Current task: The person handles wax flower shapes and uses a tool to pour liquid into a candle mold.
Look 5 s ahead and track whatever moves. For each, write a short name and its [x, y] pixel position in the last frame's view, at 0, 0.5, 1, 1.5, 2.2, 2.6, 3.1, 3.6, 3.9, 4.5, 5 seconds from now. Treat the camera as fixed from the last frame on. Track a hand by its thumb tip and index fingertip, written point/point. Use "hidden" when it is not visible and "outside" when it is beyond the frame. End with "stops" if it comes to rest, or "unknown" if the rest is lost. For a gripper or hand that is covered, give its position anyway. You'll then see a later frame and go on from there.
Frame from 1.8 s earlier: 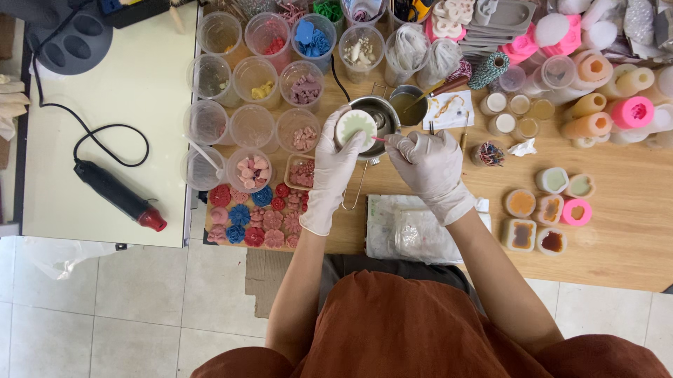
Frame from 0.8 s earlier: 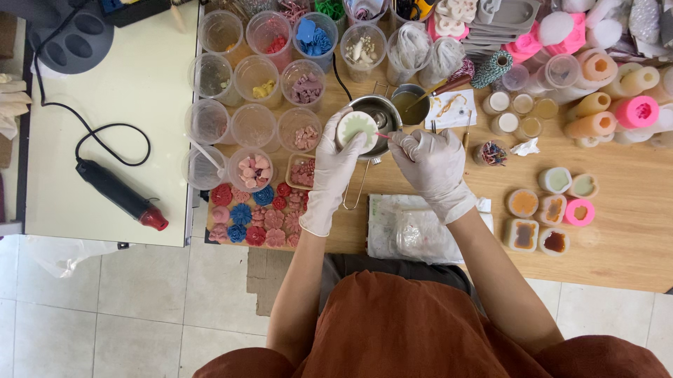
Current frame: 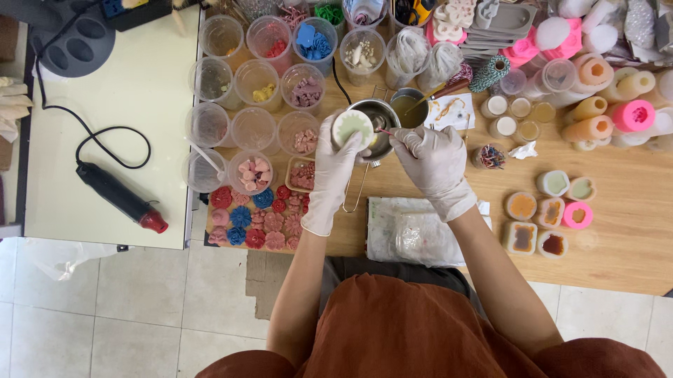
right hand: [392, 139]/[394, 133] [392, 143]/[395, 137] [391, 143]/[398, 145] [393, 143]/[398, 141] [393, 141]/[399, 142] [393, 143]/[398, 143] [396, 141]/[402, 141] [396, 145]/[401, 147] [396, 143]/[401, 146] [396, 144]/[402, 143] [398, 142]/[400, 137]

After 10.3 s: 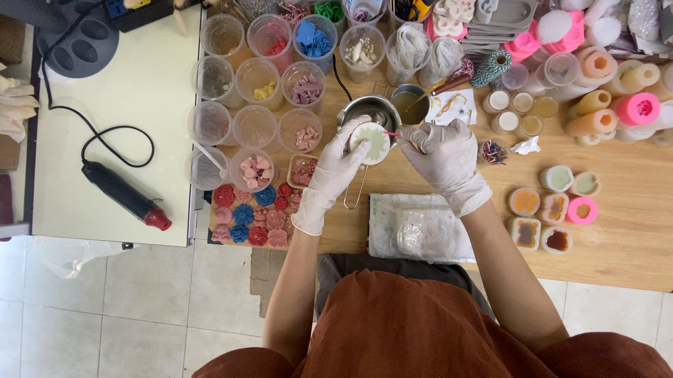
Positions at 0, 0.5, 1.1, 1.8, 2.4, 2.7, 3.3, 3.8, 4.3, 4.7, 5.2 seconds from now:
round white silicone mold with pale green wax flower: [369, 143] [370, 145] [372, 147] [372, 147] [373, 148] [373, 148] [353, 189] [361, 192] [361, 193] [346, 189] [344, 167]
thin pink craft tool: [393, 133] [392, 133] [392, 133] [385, 133] [384, 131] [385, 127] [389, 149] [399, 152] [381, 147] [410, 133] [451, 129]
left hand: [369, 145]/[368, 121] [368, 147]/[370, 122] [369, 148]/[372, 124] [374, 149]/[372, 126] [373, 151]/[373, 127] [374, 151]/[371, 127] [345, 185]/[350, 175] [355, 189]/[361, 180] [355, 189]/[361, 180] [344, 188]/[347, 178] [323, 154]/[339, 153]
right hand: [402, 137]/[404, 137] [402, 139]/[404, 136] [402, 138]/[404, 135] [394, 140]/[397, 135] [397, 138]/[400, 133] [393, 137]/[396, 131] [397, 146]/[398, 158] [406, 151]/[410, 159] [391, 154]/[392, 146] [414, 150]/[414, 139] [449, 132]/[449, 129]

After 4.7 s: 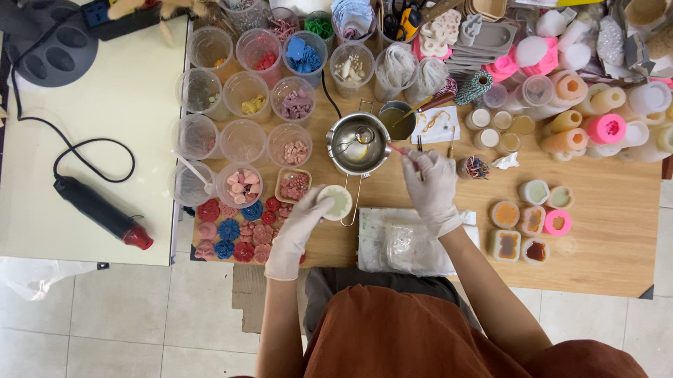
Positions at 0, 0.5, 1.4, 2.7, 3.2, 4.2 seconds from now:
round white silicone mold with pale green wax flower: [333, 203] [333, 182] [421, 177] [440, 174] [433, 176] [440, 183]
thin pink craft tool: [397, 149] [433, 144] [462, 151] stops
left hand: [332, 202]/[335, 191] [313, 169]/[328, 168] [426, 175]/[419, 160] [439, 173]/[432, 156] [433, 176]/[412, 150] [443, 191]/[430, 152]
right hand: [400, 165]/[401, 155] [432, 147]/[431, 144] [450, 172]/[433, 177] [480, 180]/[457, 190] [469, 179]/[449, 190] [477, 182]/[460, 189]

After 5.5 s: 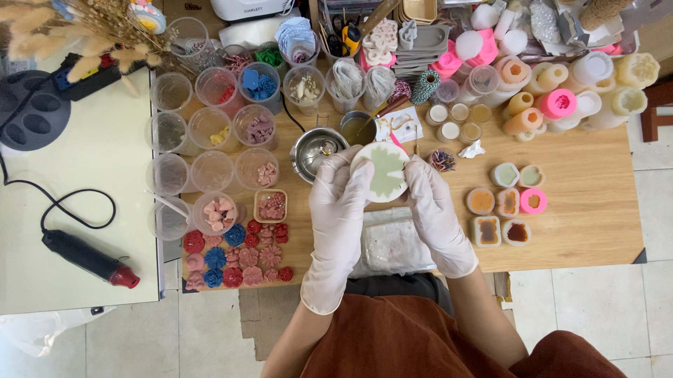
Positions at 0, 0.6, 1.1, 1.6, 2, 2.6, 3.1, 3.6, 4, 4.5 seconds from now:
round white silicone mold with pale green wax flower: [381, 172] [372, 164] [383, 167] [383, 166] [381, 165] [381, 167] [377, 166] [387, 170] [397, 179] [397, 181]
left hand: [364, 169]/[362, 152] [359, 169]/[351, 148] [378, 170]/[371, 146] [378, 173]/[365, 165] [379, 179]/[364, 172] [382, 178]/[355, 148] [358, 174]/[345, 162] [352, 175]/[360, 158] [377, 181]/[377, 165] [364, 178]/[374, 167]
right hand: [416, 170]/[400, 179] [426, 162]/[396, 176] [418, 162]/[400, 168] [413, 158]/[401, 170] [415, 158]/[401, 169] [406, 168]/[400, 174] [420, 165]/[400, 176] [425, 163]/[405, 162] [423, 160]/[407, 166] [434, 162]/[420, 166]

